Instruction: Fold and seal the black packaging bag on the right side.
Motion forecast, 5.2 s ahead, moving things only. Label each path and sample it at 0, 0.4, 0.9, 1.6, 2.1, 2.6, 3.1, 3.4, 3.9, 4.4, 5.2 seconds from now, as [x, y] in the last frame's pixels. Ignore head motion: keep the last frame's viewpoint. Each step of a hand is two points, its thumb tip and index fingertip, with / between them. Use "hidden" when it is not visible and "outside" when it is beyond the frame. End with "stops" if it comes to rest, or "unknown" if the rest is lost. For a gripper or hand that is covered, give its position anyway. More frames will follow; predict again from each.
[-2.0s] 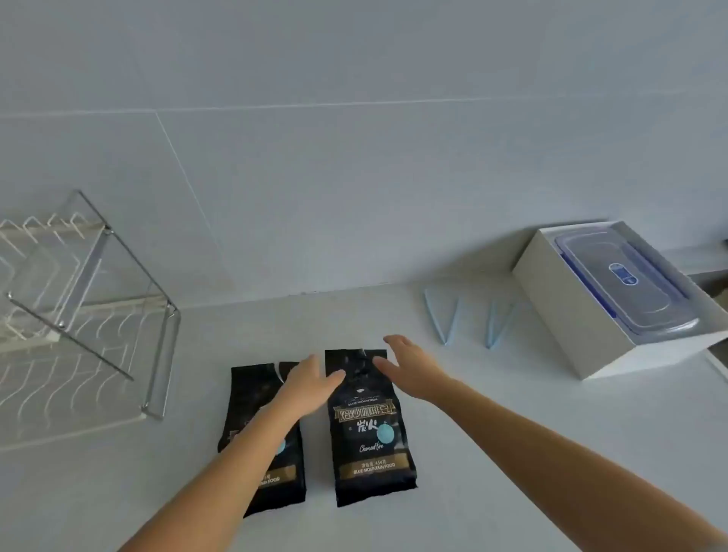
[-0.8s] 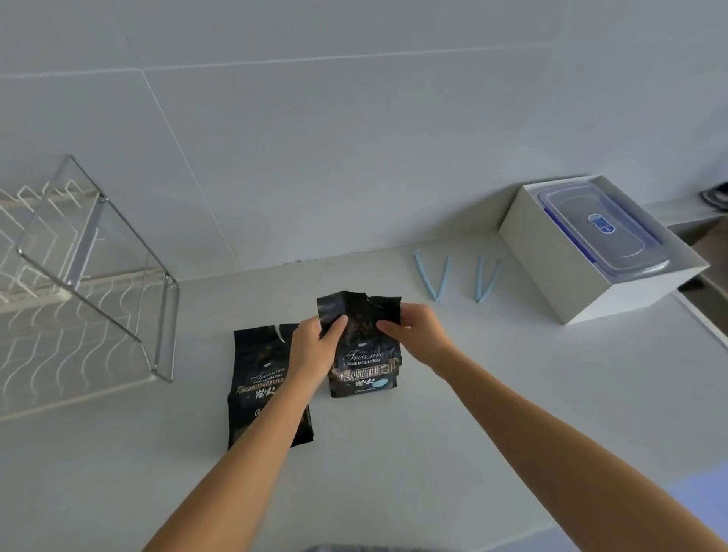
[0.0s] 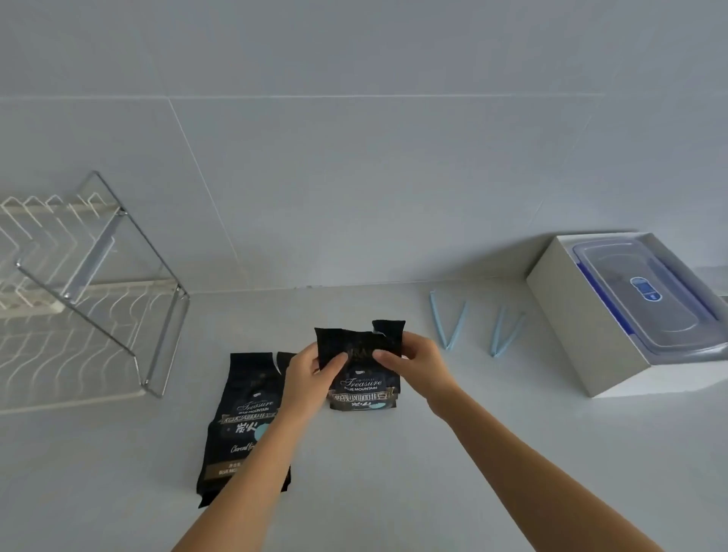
black coffee bag: [363, 366] [356, 366] [352, 360] [361, 371] [358, 376] [358, 380] [357, 386] [356, 384] [358, 386] [359, 400] [360, 413]
left hand: [347, 355]/[346, 346] [343, 346]/[341, 341] [344, 362]/[330, 340] [338, 355]/[310, 339] [335, 365]/[337, 345] [345, 367]/[349, 341] [343, 378]/[345, 346] [342, 367]/[348, 351] [341, 380]/[342, 350] [338, 386]/[344, 371] [338, 386]/[347, 383]
right hand: [373, 352]/[375, 343] [371, 355]/[370, 337] [367, 351]/[367, 344] [389, 354]/[404, 331] [388, 363]/[383, 337] [386, 363]/[375, 339] [384, 370]/[378, 346] [389, 362]/[375, 350] [383, 373]/[375, 355] [385, 374]/[378, 370] [385, 379]/[387, 377]

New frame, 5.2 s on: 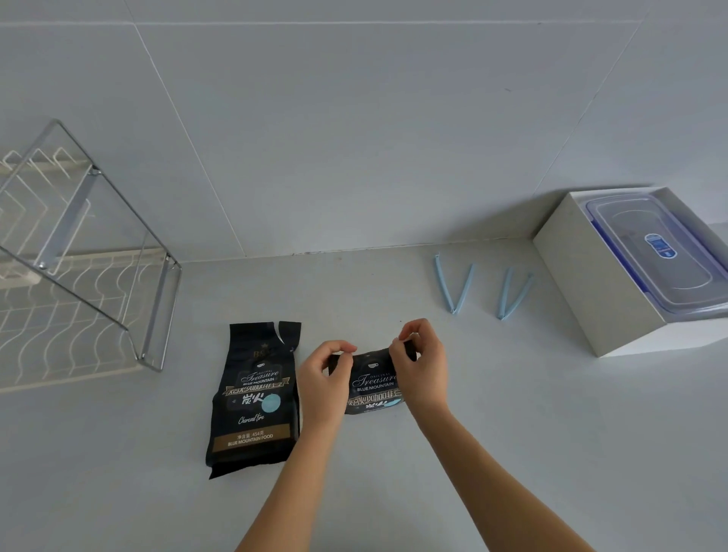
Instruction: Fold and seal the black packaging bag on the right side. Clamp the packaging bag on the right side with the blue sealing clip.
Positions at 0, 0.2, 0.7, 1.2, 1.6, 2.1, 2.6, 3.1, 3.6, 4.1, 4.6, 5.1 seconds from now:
black coffee bag: [373, 380] [371, 378] [369, 380] [367, 380] [373, 376] [373, 376] [373, 366] [371, 362] [371, 364] [369, 372] stops
blue sealing clip: [455, 287] [455, 287] [455, 287] [455, 287] [455, 287] [455, 287] [455, 287] [455, 287] [455, 287] [439, 302] [392, 341] [370, 347]
left hand: [347, 353]/[358, 350] [352, 350]/[360, 342] [357, 365]/[358, 355] [356, 361]/[355, 361] [361, 351]/[359, 350] [379, 354]/[381, 344] [375, 343]/[364, 317] [361, 337]/[358, 334] [360, 345]/[354, 342] [357, 354]/[352, 353] [358, 355]/[355, 349] [358, 353]/[358, 342]
right hand: [397, 345]/[399, 343] [394, 343]/[396, 338] [379, 332]/[384, 345] [379, 323]/[391, 349] [388, 319]/[391, 342] [400, 313]/[389, 316] [384, 343]/[388, 340] [385, 337]/[393, 338] [440, 295]/[457, 283] [451, 332]/[452, 330] [433, 362]/[432, 352] [410, 339]/[397, 326]

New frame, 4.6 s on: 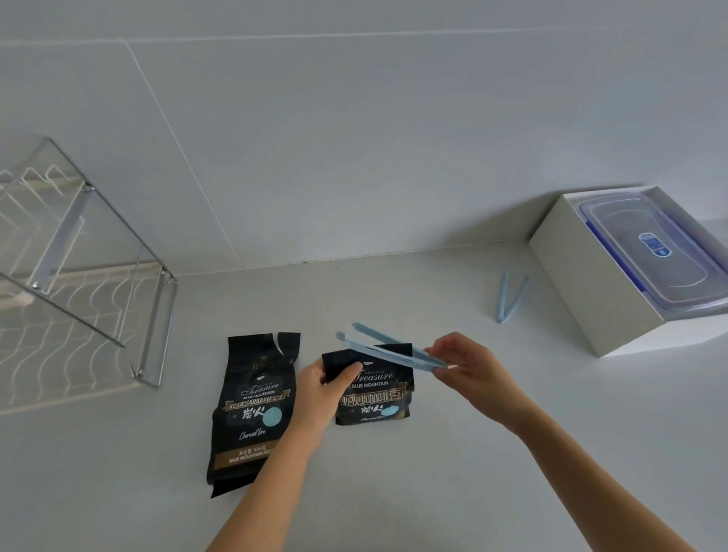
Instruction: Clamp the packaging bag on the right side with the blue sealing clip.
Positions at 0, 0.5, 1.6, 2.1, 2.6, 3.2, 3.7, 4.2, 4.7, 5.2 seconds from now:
black coffee bag: [371, 385] [372, 384] [367, 386] [365, 391] [360, 391] [362, 390] [363, 389] [363, 383] [356, 385] [350, 381]
blue sealing clip: [392, 349] [371, 356] [360, 358] [353, 363] [359, 354] [360, 354] [363, 352] [354, 347] [348, 359] [339, 360]
left hand: [358, 364]/[356, 359] [359, 362]/[359, 351] [349, 359]/[355, 357] [343, 363]/[355, 365] [340, 369]/[350, 376] [310, 354]/[318, 352] [312, 351]/[324, 354] [326, 351]/[329, 343] [331, 353]/[334, 352] [311, 361]/[319, 349]
right hand: [435, 369]/[433, 359] [411, 347]/[397, 334] [375, 349]/[368, 344] [334, 362]/[339, 343] [318, 359]/[324, 353] [318, 359]/[322, 353] [321, 357]/[323, 353] [335, 353]/[336, 346] [340, 345]/[341, 349] [329, 344]/[325, 338]

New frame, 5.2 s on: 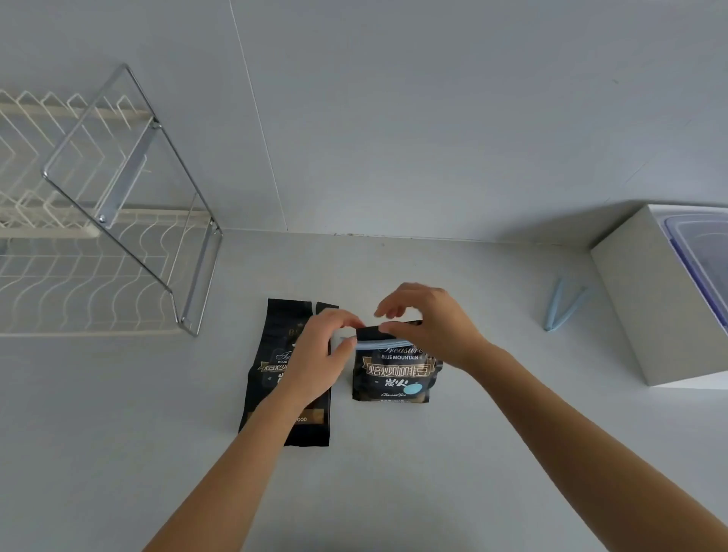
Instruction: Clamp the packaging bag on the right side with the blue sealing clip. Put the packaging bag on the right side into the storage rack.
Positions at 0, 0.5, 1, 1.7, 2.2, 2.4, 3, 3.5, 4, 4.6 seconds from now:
black coffee bag: [395, 366] [414, 370] [407, 369] [407, 378] [403, 366] [398, 367] [393, 371] [395, 370] [404, 362] [257, 288]
blue sealing clip: [389, 344] [408, 343] [401, 339] [398, 344] [405, 336] [403, 326] [396, 335] [394, 342] [405, 333] [233, 218]
left hand: [355, 338]/[366, 328] [440, 329]/[436, 329] [436, 334]/[436, 337] [446, 360]/[432, 356] [388, 332]/[397, 311] [379, 333]/[374, 302] [373, 335]/[372, 316] [374, 338]/[374, 316] [386, 375]/[367, 333] [208, 314]/[191, 281]
right hand: [380, 326]/[377, 319] [444, 340]/[444, 331] [436, 346]/[446, 348] [439, 362]/[441, 358] [446, 342]/[442, 338] [378, 323]/[382, 309] [368, 320]/[366, 327] [367, 326]/[363, 321] [415, 389]/[426, 344] [295, 296]/[308, 233]

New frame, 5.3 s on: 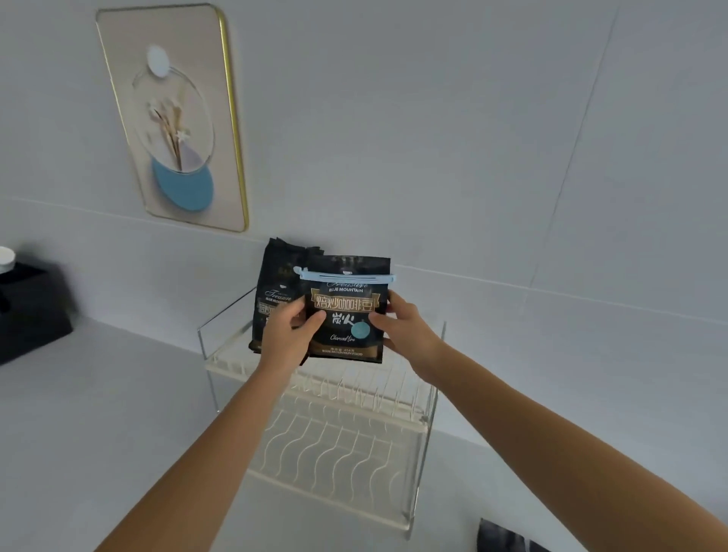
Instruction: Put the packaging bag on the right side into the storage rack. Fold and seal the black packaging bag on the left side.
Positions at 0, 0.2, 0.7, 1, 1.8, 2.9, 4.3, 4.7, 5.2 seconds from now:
black coffee bag: [347, 310] [348, 326] [351, 337] [347, 334] [331, 336] stops
black coffee bag: [512, 539] [512, 539] [512, 539] [512, 539] [512, 539] outside outside outside outside
blue sealing clip: [346, 277] [346, 290] [345, 305] [343, 304] [341, 303] [341, 303] hidden hidden hidden
left hand: [323, 311]/[320, 298] [321, 314]/[315, 304] [317, 324]/[322, 318] [317, 331]/[319, 326] [507, 429]/[493, 394] outside outside outside outside
right hand: [368, 312]/[370, 292] [354, 326]/[363, 311] [347, 334]/[360, 318] [357, 322]/[371, 312] [533, 407]/[534, 388] outside outside outside outside

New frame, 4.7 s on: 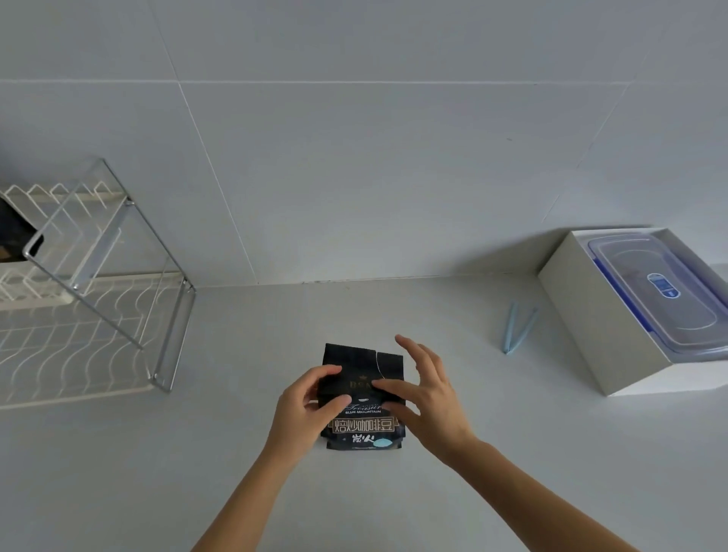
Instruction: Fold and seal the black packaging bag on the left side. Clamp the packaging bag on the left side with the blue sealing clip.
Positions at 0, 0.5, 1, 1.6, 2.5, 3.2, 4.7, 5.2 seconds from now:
black coffee bag: [363, 399] [367, 423] [367, 422] [362, 418] [363, 420] [364, 417] [375, 410] [375, 412]
blue sealing clip: [516, 329] [516, 329] [516, 329] [516, 329] [516, 329] [516, 329] [520, 328] [425, 375]
left hand: [345, 397]/[341, 371] [345, 417]/[334, 414] [347, 403]/[339, 406] [342, 397]/[332, 400] [362, 406]/[353, 384] [355, 408]/[343, 382] [354, 400]/[356, 395] [353, 402]/[354, 395]
right hand: [383, 399]/[374, 379] [384, 405]/[380, 404] [385, 401]/[379, 396] [384, 393]/[376, 392] [370, 402]/[364, 387] [389, 404]/[390, 394] [502, 349]/[511, 342] [467, 404]/[464, 397]

